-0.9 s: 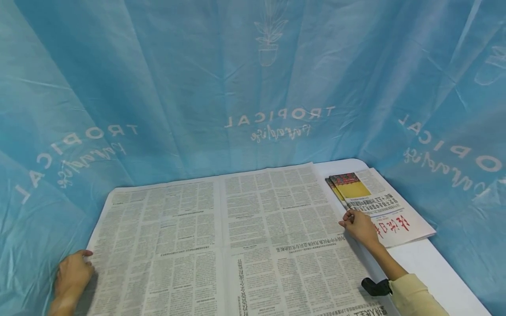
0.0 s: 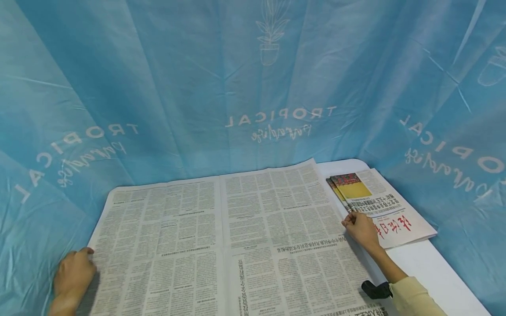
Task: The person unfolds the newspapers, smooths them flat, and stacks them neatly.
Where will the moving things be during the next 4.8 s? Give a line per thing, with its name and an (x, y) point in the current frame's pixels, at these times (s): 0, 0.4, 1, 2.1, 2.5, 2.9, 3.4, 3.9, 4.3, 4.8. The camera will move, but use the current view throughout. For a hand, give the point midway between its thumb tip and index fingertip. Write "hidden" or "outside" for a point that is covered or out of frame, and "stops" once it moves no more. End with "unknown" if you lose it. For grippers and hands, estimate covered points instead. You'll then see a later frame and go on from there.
newspaper with colour pictures and red masthead: (381, 208) (381, 208) (381, 208) (381, 208) (381, 208) (383, 206) (371, 212) (354, 220) (333, 226) (312, 232)
left hand: (88, 261) (89, 256) (139, 248) (194, 245) (206, 242) (221, 240) (233, 238) (239, 237) stops
right hand: (347, 225) (347, 224) (345, 221) (363, 226) (367, 228) (368, 228) (356, 232) (339, 244) (320, 252) (297, 260)

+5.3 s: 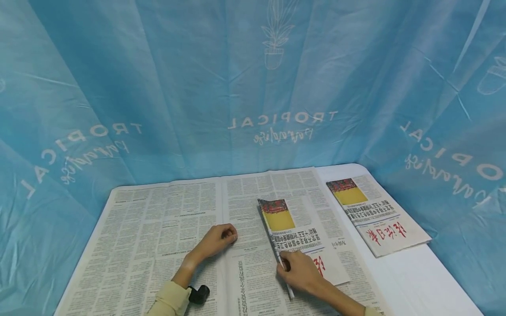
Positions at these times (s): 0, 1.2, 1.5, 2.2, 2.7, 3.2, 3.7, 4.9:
newspaper with colour pictures and red masthead: (300, 240) (275, 250) (274, 251) (271, 252) (267, 253) (254, 264) (249, 267) (248, 266)
left hand: (239, 237) (235, 221) (232, 218) (236, 220) (236, 220) (228, 222) (220, 226) (225, 228)
right hand: (284, 269) (258, 285) (254, 286) (249, 289) (251, 282) (264, 266) (277, 257) (277, 257)

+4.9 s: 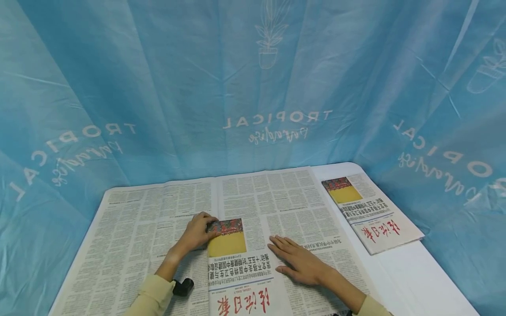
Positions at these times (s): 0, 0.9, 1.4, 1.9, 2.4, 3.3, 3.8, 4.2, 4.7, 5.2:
newspaper with colour pictures and red masthead: (244, 266) (245, 266) (244, 265) (245, 263) (244, 263) (244, 264) (244, 267) (238, 271) (231, 272) (226, 273)
left hand: (220, 228) (228, 225) (228, 226) (225, 225) (222, 224) (216, 225) (214, 227) (205, 233) (194, 250) (184, 250)

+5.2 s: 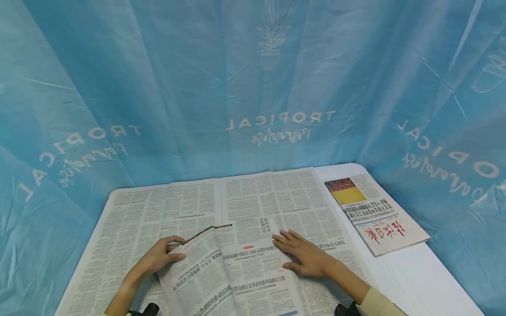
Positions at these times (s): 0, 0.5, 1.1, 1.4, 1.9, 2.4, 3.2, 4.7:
newspaper with colour pictures and red masthead: (229, 274) (232, 274) (240, 272) stops
right hand: (279, 253) (291, 255) (299, 255) (299, 252) (300, 245) stops

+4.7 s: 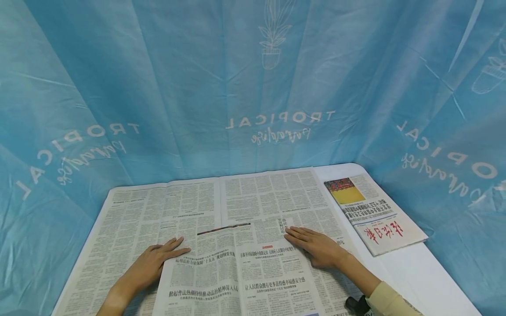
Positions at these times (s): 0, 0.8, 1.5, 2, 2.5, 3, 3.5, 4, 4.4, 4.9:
newspaper with colour pictures and red masthead: (239, 272) (236, 271) (240, 274) (240, 272) (239, 254) (238, 244) (238, 242) stops
right hand: (296, 244) (288, 238) (292, 243) (292, 241) (299, 229) (294, 225) (294, 225) (295, 229) stops

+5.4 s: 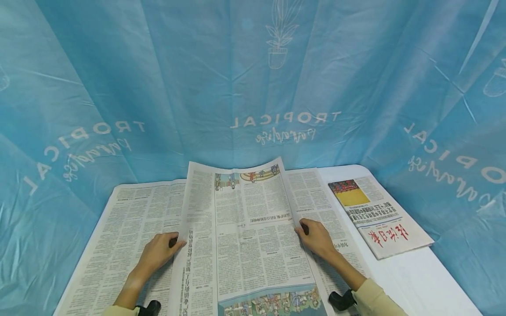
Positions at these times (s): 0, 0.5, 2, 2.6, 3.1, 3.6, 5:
left hand: (184, 245) (183, 246) (182, 244) (182, 245) (182, 246) (181, 245) (282, 222)
right hand: (298, 232) (298, 231) (305, 249) (303, 247) (303, 247) (304, 248) (308, 248)

